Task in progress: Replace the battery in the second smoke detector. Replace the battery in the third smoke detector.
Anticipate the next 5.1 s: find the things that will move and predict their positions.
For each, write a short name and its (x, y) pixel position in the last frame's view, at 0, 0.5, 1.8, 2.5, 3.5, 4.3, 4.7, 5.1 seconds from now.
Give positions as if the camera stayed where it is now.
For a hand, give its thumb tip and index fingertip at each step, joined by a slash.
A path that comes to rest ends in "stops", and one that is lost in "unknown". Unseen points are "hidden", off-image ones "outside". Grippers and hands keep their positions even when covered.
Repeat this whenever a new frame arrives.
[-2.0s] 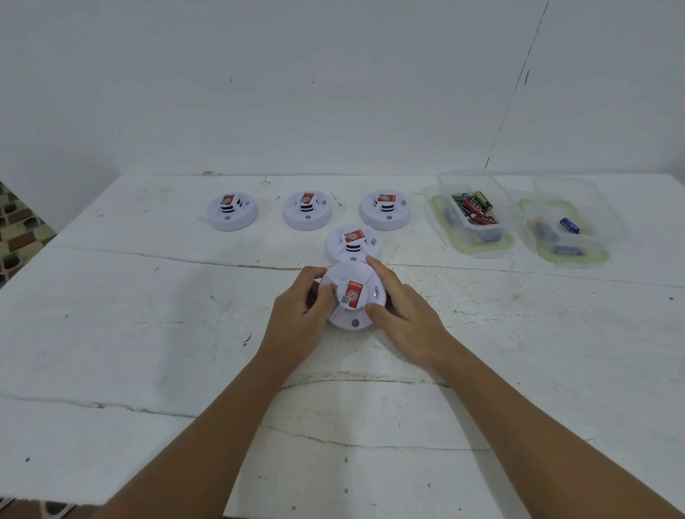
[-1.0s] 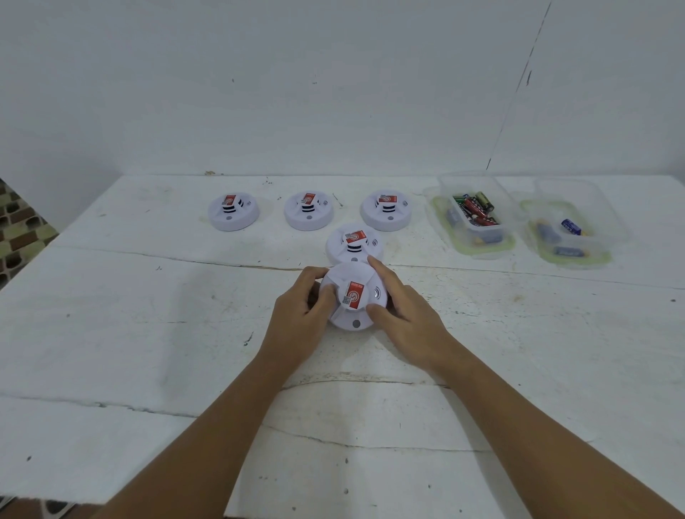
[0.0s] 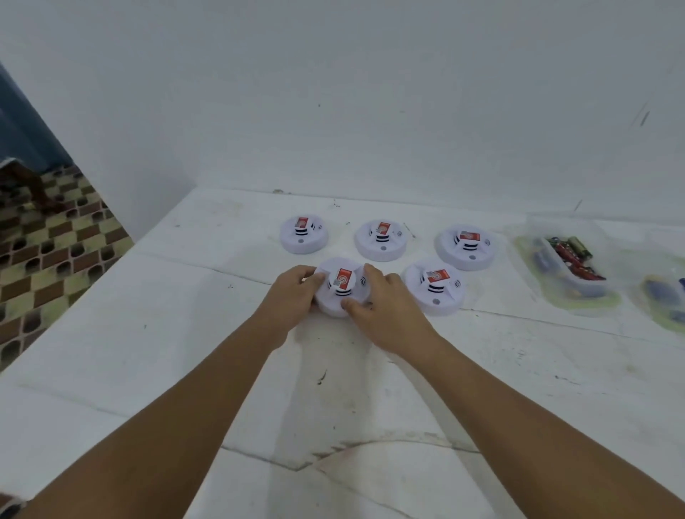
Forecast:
white round smoke detector: (304, 233) (304, 233) (311, 236) (426, 289) (428, 304) (458, 317) (458, 299) (459, 291)
white plastic mounting plate: hidden hidden (320, 232) (450, 291) (528, 304) (526, 366) stops
black batteries: hidden hidden hidden hidden (539, 333) (539, 333) (539, 333) (524, 309)
left hand: (321, 272)/(327, 275) (316, 267)/(310, 270) (302, 223)/(330, 212) (414, 247)/(452, 258) (425, 264)/(453, 273) (460, 282)/(486, 283) (455, 267)/(485, 267) (461, 261)/(484, 259)
right hand: (345, 301)/(359, 280) (344, 284)/(355, 282) (321, 232)/(324, 206) (434, 308)/(438, 258) (504, 311)/(521, 279) (514, 325)/(515, 308) (498, 317)/(495, 294) (495, 296)/(494, 286)

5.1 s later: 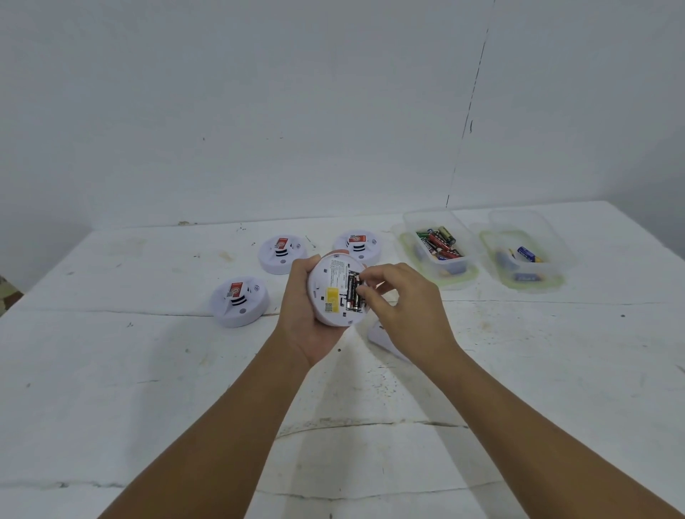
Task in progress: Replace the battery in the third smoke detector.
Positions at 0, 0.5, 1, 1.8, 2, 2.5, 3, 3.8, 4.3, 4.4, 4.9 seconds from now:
white round smoke detector: (339, 289) (340, 293) (345, 293) (345, 290) (344, 291) (347, 295) (350, 296) (359, 296) (389, 272) (406, 268) (473, 249)
black batteries: (354, 292) (354, 294) (359, 294) (378, 292) (376, 293) (377, 296) (380, 300) (388, 296) (443, 262) (464, 258) (536, 231)
left hand: (328, 262)/(350, 257) (331, 264)/(352, 261) (335, 266)/(357, 264) (334, 261)/(358, 261) (335, 262)/(358, 262) (347, 266)/(370, 266) (348, 267)/(366, 273) (352, 271)/(375, 277) (381, 237)/(407, 248) (403, 230)/(424, 242) (473, 215)/(482, 225)
right hand: (362, 287)/(360, 279) (362, 292)/(362, 283) (363, 291)/(372, 283) (365, 284)/(364, 281) (361, 284)/(360, 281) (368, 291)/(367, 286) (369, 294)/(368, 287) (379, 293)/(388, 293) (430, 253)/(432, 243) (451, 247)/(453, 237) (519, 239)/(522, 236)

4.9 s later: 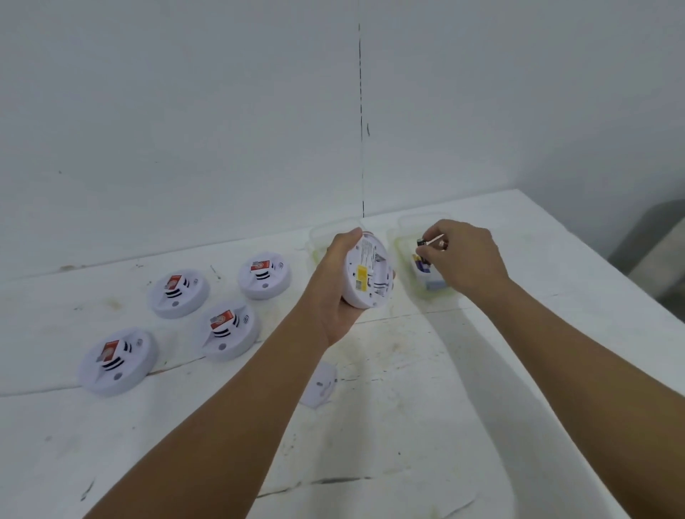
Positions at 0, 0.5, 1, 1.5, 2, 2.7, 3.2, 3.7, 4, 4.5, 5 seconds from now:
white round smoke detector: (367, 270) (363, 267) (326, 274) (300, 280) (293, 280) (287, 288) (255, 298) (209, 308) (197, 316) (192, 324) (188, 331)
black batteries: (430, 242) (427, 246) (423, 265) (423, 265) (423, 265) (423, 265) (423, 265) (423, 265) hidden hidden hidden
blue and yellow battery: hidden hidden hidden hidden (332, 262) (319, 231) (258, 286) (195, 304) (181, 330) (184, 335) (176, 344)
left hand: (361, 234)/(375, 242) (351, 232)/(371, 237) (311, 241)/(332, 243) (285, 246)/(305, 248) (280, 247)/(300, 251) (272, 255)/(292, 257) (231, 268)/(258, 261) (176, 279)/(211, 267) (165, 285)/(200, 274) (161, 291)/(198, 277) (157, 296)/(194, 286)
right hand: (422, 248)/(425, 244) (438, 250)/(429, 241) (423, 243)/(424, 216) (367, 252)/(358, 254) (349, 268)/(342, 270) (325, 230)/(321, 227) (275, 267)/(278, 259) (227, 281)/(230, 270) (208, 309)/(214, 293) (215, 326)/(213, 300) (212, 324)/(208, 304)

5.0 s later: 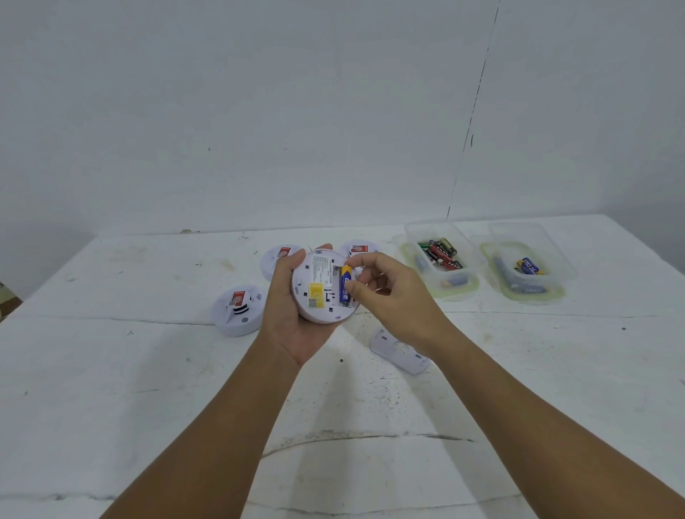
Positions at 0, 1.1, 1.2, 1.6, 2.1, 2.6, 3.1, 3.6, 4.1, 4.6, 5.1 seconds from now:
white round smoke detector: (324, 286) (322, 284) (323, 284) (326, 283) (331, 282) (339, 278) (373, 268) (404, 265) (409, 267) (396, 265) (382, 280)
blue and yellow battery: (346, 285) (343, 280) (345, 280) (349, 283) (355, 284) (364, 278) (374, 284) stops
blue and yellow battery: hidden hidden hidden hidden hidden hidden hidden hidden hidden (433, 237) (400, 266)
left hand: (308, 252)/(332, 250) (309, 252)/(333, 251) (308, 252)/(333, 250) (311, 249)/(335, 248) (318, 247)/(339, 246) (333, 244)/(349, 244) (369, 235)/(381, 240) (400, 232)/(412, 236) (405, 236)/(417, 241) (386, 234)/(403, 239) (374, 246)/(385, 245)
right hand: (348, 282)/(346, 265) (347, 274)/(343, 260) (352, 271)/(345, 260) (354, 276)/(349, 268) (358, 278)/(353, 271) (362, 281)/(359, 268) (407, 259)/(398, 257) (451, 255)/(441, 255) (450, 266)/(452, 272) (431, 225)/(426, 222) (406, 254)/(407, 250)

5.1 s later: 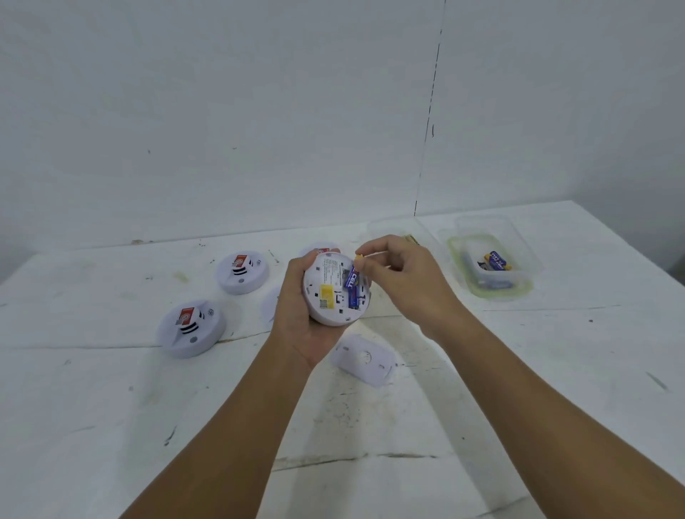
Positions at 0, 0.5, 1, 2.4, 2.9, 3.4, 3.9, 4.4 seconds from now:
white round smoke detector: (336, 289) (305, 301) (295, 312) (294, 314) (289, 305) stops
blue and yellow battery: (353, 273) (322, 307) (309, 312) (307, 313) (304, 305) stops
left hand: (324, 253)/(340, 250) (288, 269)/(317, 270) (276, 279)/(307, 277) (277, 282)/(301, 274) (270, 274)/(297, 269) stops
right hand: (359, 260)/(359, 256) (325, 325)/(331, 320) (314, 331)/(313, 310) (313, 328)/(312, 318) (313, 317)/(312, 306) (310, 323)/(312, 306) (309, 319)/(309, 311) (313, 319)/(310, 301)

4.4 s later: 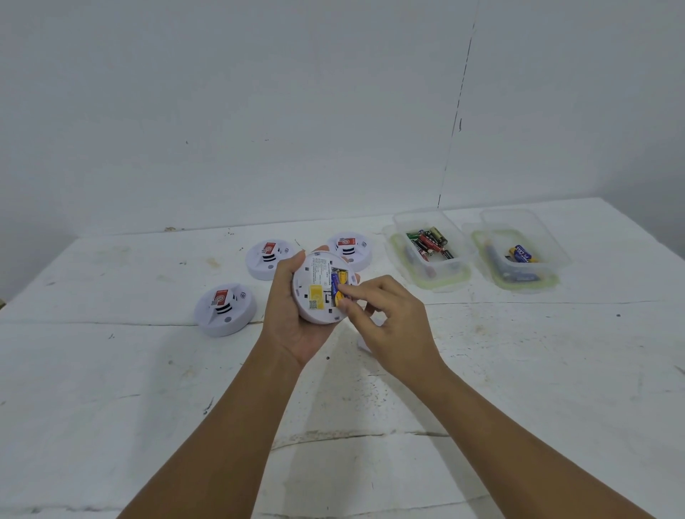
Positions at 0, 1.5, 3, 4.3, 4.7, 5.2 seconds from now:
white round smoke detector: (323, 287) (330, 300) (305, 279) (315, 287) (333, 305) (327, 338)
white plastic mounting plate: (364, 345) (376, 336) (309, 277) hidden hidden hidden
left hand: (307, 257)/(332, 252) (318, 270)/(337, 268) (295, 244)/(324, 239) (313, 240)/(315, 235) (297, 297)/(302, 287) (299, 328)/(306, 319)
right hand: (346, 301)/(344, 284) (367, 360)/(377, 317) (305, 297)/(299, 271) (329, 263)/(319, 263) (360, 304)/(345, 292) (350, 336)/(328, 312)

